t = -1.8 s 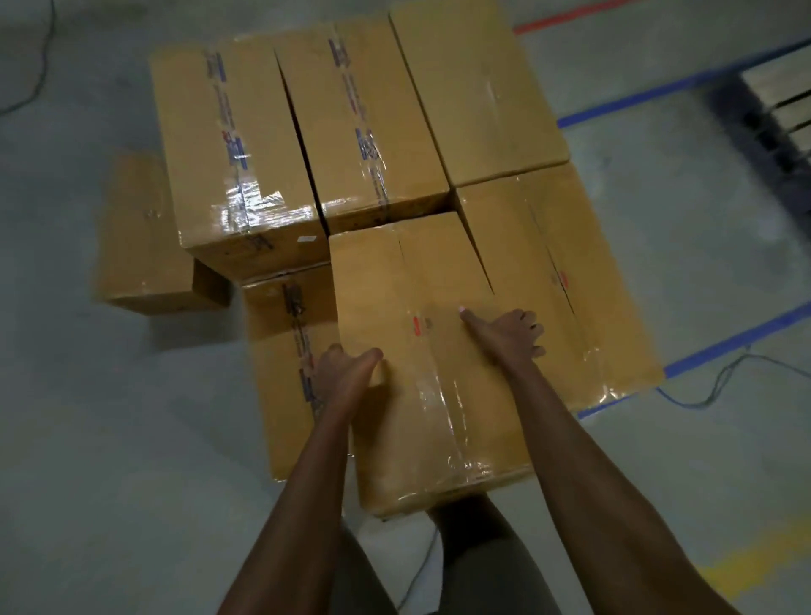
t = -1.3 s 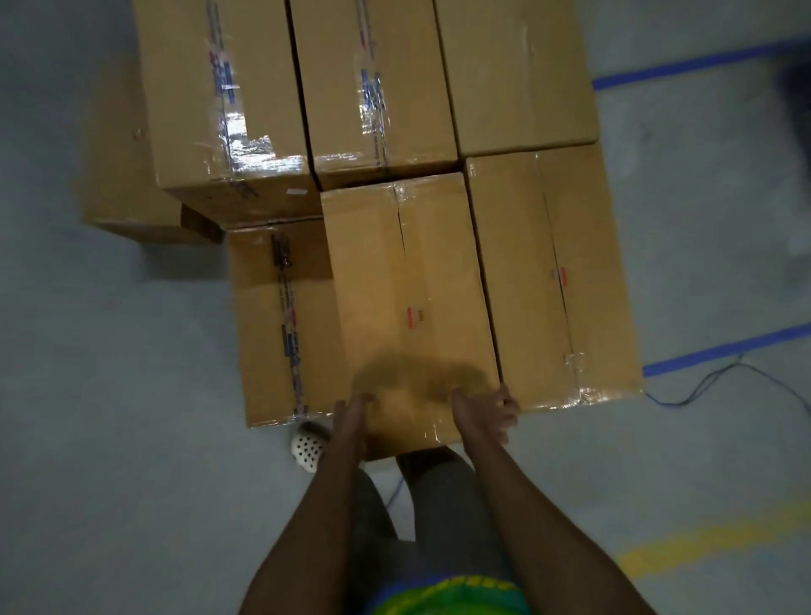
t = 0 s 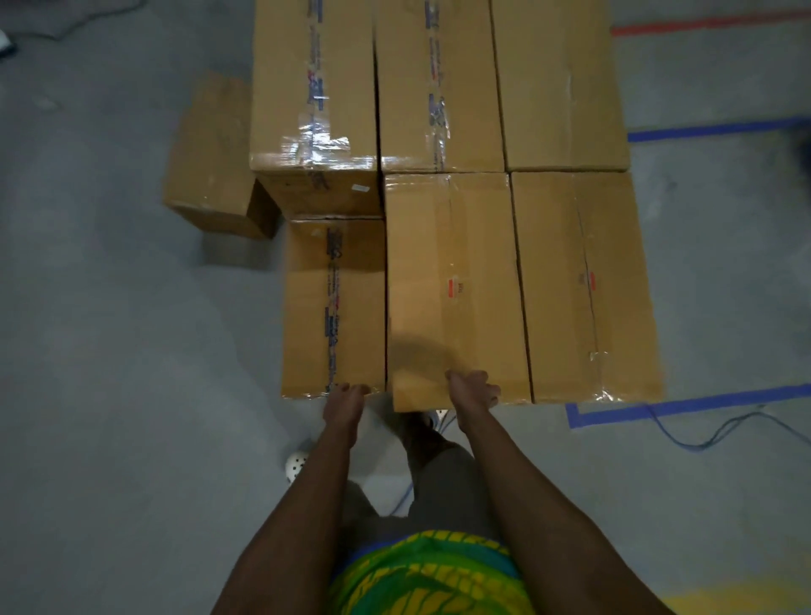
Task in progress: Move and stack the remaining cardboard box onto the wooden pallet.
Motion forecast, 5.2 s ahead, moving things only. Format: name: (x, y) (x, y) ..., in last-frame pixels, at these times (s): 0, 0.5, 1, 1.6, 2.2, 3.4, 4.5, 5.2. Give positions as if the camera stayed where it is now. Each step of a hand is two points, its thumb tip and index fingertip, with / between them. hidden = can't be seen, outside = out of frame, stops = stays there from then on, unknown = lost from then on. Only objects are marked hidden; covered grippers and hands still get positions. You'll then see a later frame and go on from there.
brown cardboard box with clear tape and red mark: (218, 155) (218, 155) (218, 155) (218, 155) (218, 155) (191, 159) (15, 203) (193, 358)
left hand: (368, 389)/(364, 390) (173, 467)/(178, 465) (37, 404)/(45, 397) outside (116, 121)/(121, 125) (161, 176)/(148, 181) outside (133, 386)/(126, 354)
right hand: (448, 375)/(474, 381) (245, 423)/(287, 411) (106, 390)/(159, 374) (17, 208)/(53, 225) (170, 123)/(187, 135) (216, 169)/(240, 171) (10, 215)/(80, 234) (217, 355)/(274, 371)

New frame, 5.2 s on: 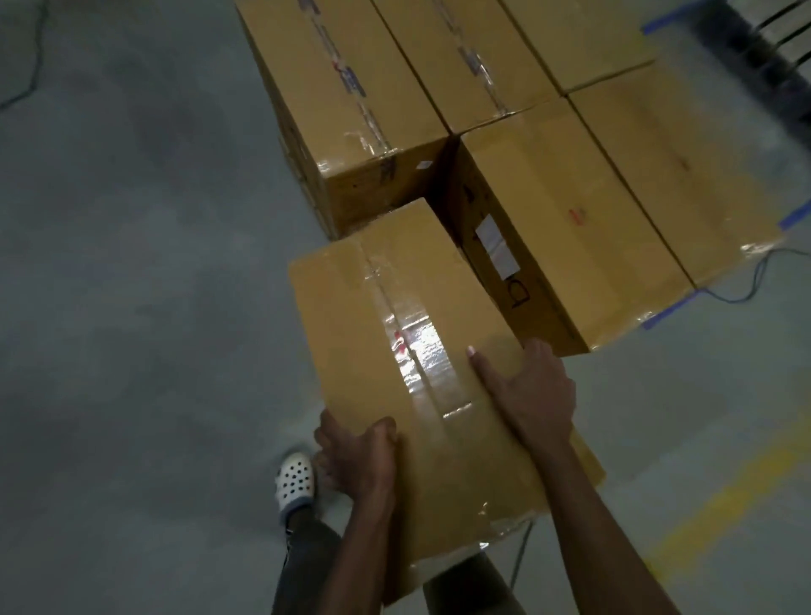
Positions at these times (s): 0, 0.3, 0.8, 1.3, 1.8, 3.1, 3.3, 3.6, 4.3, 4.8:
brown cardboard box with clear tape and red mark: (424, 374) (455, 309) (451, 292) (451, 288) (457, 287) (456, 276) (456, 275) (453, 275) (454, 274) (444, 266)
left hand: (393, 428)/(334, 410) (450, 369)/(398, 346) (454, 387)/(413, 376) (469, 423)/(459, 405) (475, 426)/(448, 401) (458, 391)/(424, 379) (436, 364)/(403, 355) (415, 290)/(395, 282) (395, 254)/(382, 258) (397, 252)/(380, 257)
right hand: (475, 348)/(519, 346) (521, 293)/(551, 292) (524, 318)/(552, 310) (540, 370)/(571, 368) (537, 381)/(581, 371) (515, 361)/(563, 341) (500, 343)/(532, 322) (476, 266)/(499, 243) (478, 223)/(514, 230) (468, 228)/(505, 216)

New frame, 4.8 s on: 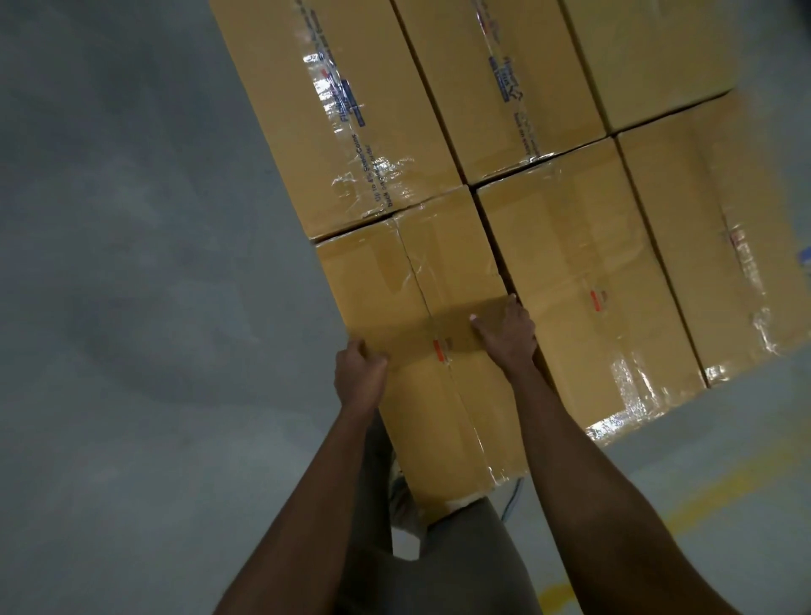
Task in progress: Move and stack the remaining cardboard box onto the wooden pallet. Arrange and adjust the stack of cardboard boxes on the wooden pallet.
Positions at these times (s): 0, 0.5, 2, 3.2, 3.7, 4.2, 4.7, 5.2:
left hand: (387, 354)/(368, 343) (396, 369)/(364, 347) (580, 559)/(560, 518) (586, 459)/(546, 434) (578, 457)/(546, 438) (594, 438)/(569, 426) (519, 265)/(489, 245) (523, 277)/(504, 245)
right hand: (472, 316)/(516, 297) (475, 320)/(520, 298) (637, 519)/(629, 498) (645, 427)/(640, 389) (645, 430)/(633, 388) (648, 407)/(637, 397) (599, 340)/(595, 332) (599, 265)/(600, 242)

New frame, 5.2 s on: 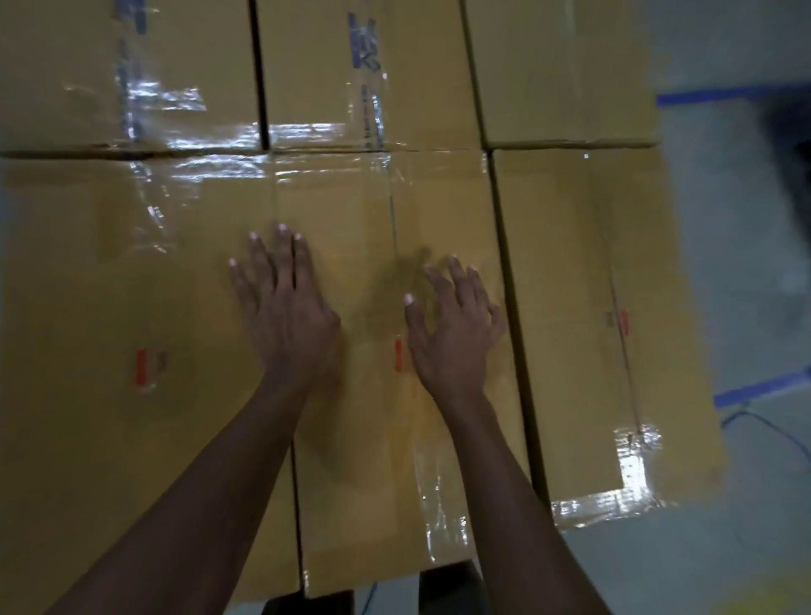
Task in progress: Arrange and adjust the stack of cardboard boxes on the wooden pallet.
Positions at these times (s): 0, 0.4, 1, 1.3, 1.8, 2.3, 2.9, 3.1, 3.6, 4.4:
left hand: (312, 292)/(289, 238) (552, 340)/(536, 294) (536, 339)/(515, 292) (391, 266)/(367, 229) (152, 142)/outside (79, 128)/outside (77, 149)/(26, 114) (194, 187)/(205, 131) (268, 174)/(259, 140) (423, 174)/(403, 133)
right hand: (412, 299)/(427, 271) (595, 304)/(621, 284) (599, 294)/(629, 275) (395, 230)/(400, 194) (304, 169)/(311, 137) (293, 161)/(306, 126) (284, 159)/(300, 129) (282, 160)/(299, 132) (291, 157)/(301, 132) (529, 163)/(534, 129)

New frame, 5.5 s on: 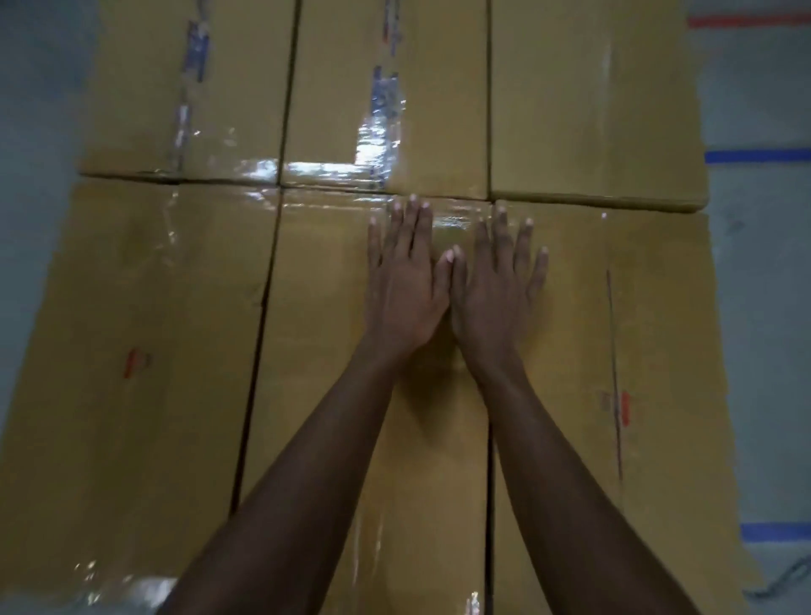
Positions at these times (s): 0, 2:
left hand: (444, 249)/(421, 205) (118, 507)/(146, 493)
right hand: (461, 252)/(484, 224) (87, 471)/(126, 441)

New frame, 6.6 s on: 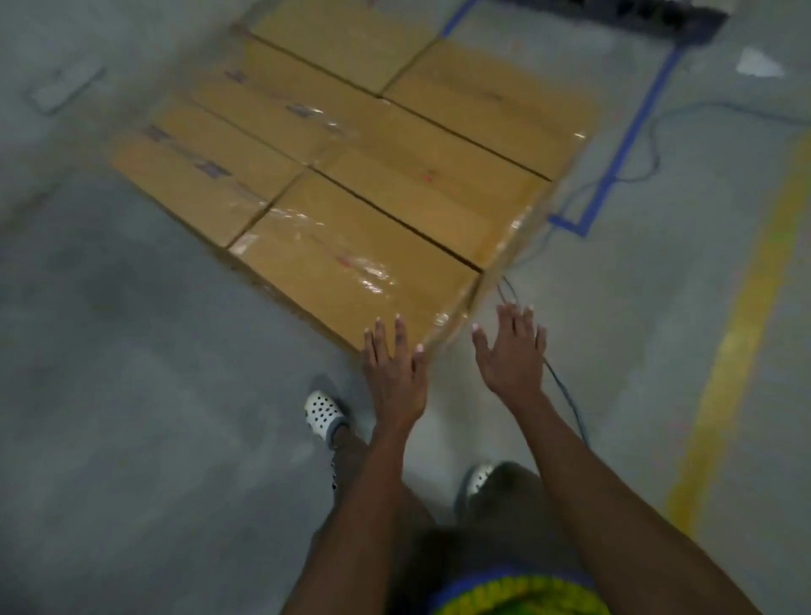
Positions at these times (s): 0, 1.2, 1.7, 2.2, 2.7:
left hand: (413, 345)/(390, 319) (439, 368)/(452, 354) (448, 367)/(455, 349) (471, 333)/(480, 310) (534, 298)/(532, 280)
right hand: (475, 329)/(497, 316) (492, 352)/(495, 354) (496, 348)/(495, 350) (506, 329)/(488, 328) (554, 303)/(533, 301)

